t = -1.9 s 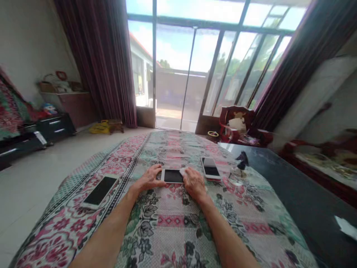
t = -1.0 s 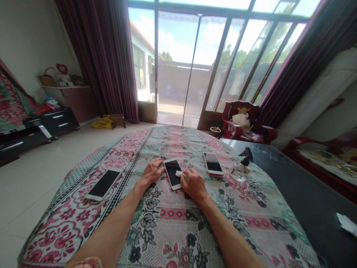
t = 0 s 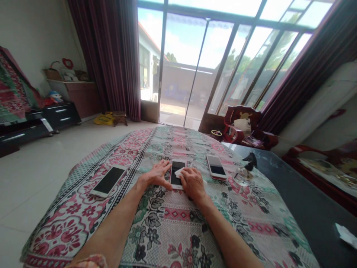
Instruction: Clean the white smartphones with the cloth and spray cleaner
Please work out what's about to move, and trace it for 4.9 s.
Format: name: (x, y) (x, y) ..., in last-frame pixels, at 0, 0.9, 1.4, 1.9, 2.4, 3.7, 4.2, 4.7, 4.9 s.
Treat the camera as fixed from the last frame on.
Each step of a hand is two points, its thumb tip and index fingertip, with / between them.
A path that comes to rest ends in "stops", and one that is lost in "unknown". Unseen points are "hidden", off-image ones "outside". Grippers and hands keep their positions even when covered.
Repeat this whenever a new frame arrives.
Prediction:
white cleaning cloth: (179, 173) (176, 174) (176, 185) (177, 188) (186, 180) (182, 167) (175, 163) (171, 182) (171, 183)
right hand: (182, 175)/(180, 174) (178, 177)/(177, 179) (179, 189)/(176, 187) (181, 192)/(177, 190) (190, 184)/(187, 180) (184, 168)/(184, 170) (176, 164)/(176, 166) (174, 182)/(173, 184) (174, 186)/(172, 187)

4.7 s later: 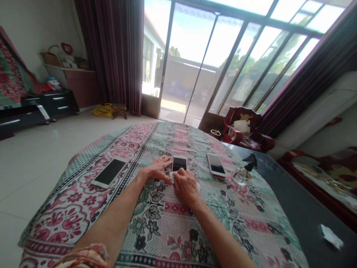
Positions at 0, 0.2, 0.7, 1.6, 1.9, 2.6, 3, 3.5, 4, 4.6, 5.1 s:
white smartphone: (179, 167) (180, 167) (179, 169) (184, 172) (182, 173) (183, 175) (182, 176) (174, 175) (175, 169) (176, 169) (172, 171)
white cleaning cloth: (172, 177) (172, 179) (174, 183) (189, 174) (187, 177) (196, 169) (200, 169) (198, 170) (197, 168) stops
left hand: (170, 184)/(173, 162) (170, 184)/(173, 162) (168, 184)/(173, 162) (175, 183)/(180, 166) (173, 186)/(178, 172) (169, 187)/(186, 170) (174, 189)/(192, 180) (172, 187)/(185, 174) (172, 179)/(182, 165) (176, 179)/(184, 164) (166, 175)/(176, 159)
right hand: (175, 178)/(173, 179) (175, 181)/(173, 183) (179, 184)/(176, 184) (192, 175)/(189, 175) (190, 177)/(186, 177) (201, 170)/(196, 168) (205, 169)/(200, 168) (204, 170)/(199, 168) stops

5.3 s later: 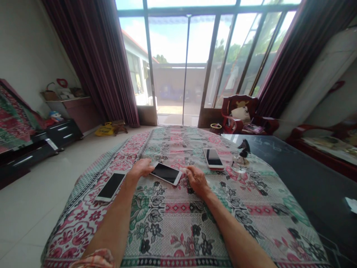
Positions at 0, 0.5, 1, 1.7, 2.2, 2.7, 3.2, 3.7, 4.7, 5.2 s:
white smartphone: (166, 173) (172, 172) (172, 175) (170, 165) (171, 169) (169, 170) (173, 173) (172, 172) (173, 173) (171, 170)
white cleaning cloth: (183, 170) (180, 178) (190, 169) (190, 165) (186, 164) (180, 165) (186, 165) (184, 165) (185, 165) (181, 166)
left hand: (153, 169)/(153, 165) (171, 168)/(170, 159) (169, 184)/(176, 162) (171, 174)/(174, 155) (171, 178)/(177, 159) (171, 177)/(177, 159) (173, 181)/(180, 162) (172, 181)/(179, 161) (175, 182)/(181, 163) (173, 178)/(178, 159)
right hand: (188, 170)/(185, 170) (185, 175)/(181, 177) (194, 167)/(190, 168) (194, 165)/(191, 165) (190, 164)/(187, 162) (184, 168)/(180, 168) (188, 166)/(186, 165) (187, 167)/(184, 167) (188, 166)/(185, 166) (185, 167)/(182, 167)

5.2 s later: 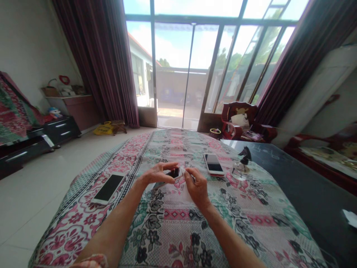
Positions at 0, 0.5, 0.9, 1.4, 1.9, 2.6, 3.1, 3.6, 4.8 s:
white smartphone: (172, 174) (174, 177) (171, 173) (174, 178) (170, 174) (170, 175) (167, 172) (168, 176) (163, 174)
left hand: (173, 182)/(178, 163) (175, 186)/(181, 167) (172, 181)/(177, 163) (174, 186)/(181, 168) (172, 180)/(177, 162) (171, 183)/(177, 165) (169, 177)/(175, 161) (168, 183)/(177, 165) (172, 173)/(171, 159)

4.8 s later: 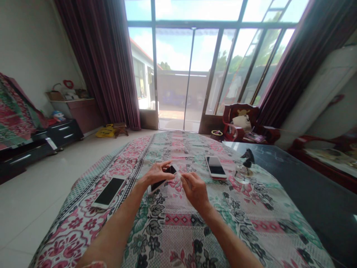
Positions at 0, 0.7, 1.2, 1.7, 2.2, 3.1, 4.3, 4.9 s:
white smartphone: (164, 177) (171, 175) (172, 179) (170, 177) (171, 177) (172, 181) (175, 183) (178, 178)
white cleaning cloth: (178, 178) (189, 205) stops
left hand: (173, 177)/(172, 162) (174, 182)/(174, 165) (174, 189)/(184, 172) (157, 171)/(156, 167) (157, 180)/(160, 167) (176, 191)/(181, 173) (177, 195)/(186, 175) (170, 174)/(172, 170)
right hand: (183, 178)/(180, 177) (186, 184)/(183, 187) (195, 181)/(189, 174) (185, 185)/(183, 173) (181, 189)/(183, 173) (182, 190)/(181, 175) (187, 183)/(182, 174) (190, 179)/(187, 175)

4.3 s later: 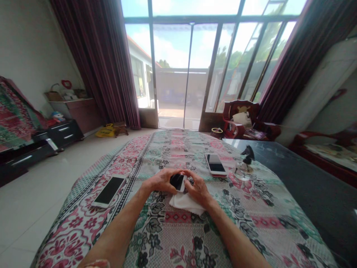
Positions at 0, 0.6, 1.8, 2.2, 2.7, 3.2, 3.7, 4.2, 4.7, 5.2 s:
white smartphone: (175, 182) (178, 177) (178, 170) (196, 158) (214, 163) (216, 164) (217, 164) (213, 163) stops
left hand: (177, 193)/(185, 173) (170, 173)/(171, 168) (174, 167)/(174, 163) (190, 156)/(189, 153) (210, 162)/(208, 162) (210, 168)/(212, 165) (210, 169)/(214, 164) (211, 164)/(211, 162) (169, 177)/(169, 169) (114, 197)/(108, 183)
right hand: (187, 181)/(182, 172) (189, 177)/(186, 173) (185, 177)/(184, 170) (215, 166)/(214, 160) (217, 168)/(218, 163) (216, 169)/(218, 163) (216, 168)/(218, 162) (212, 168)/(212, 160) (200, 177)/(194, 172) (132, 182)/(125, 174)

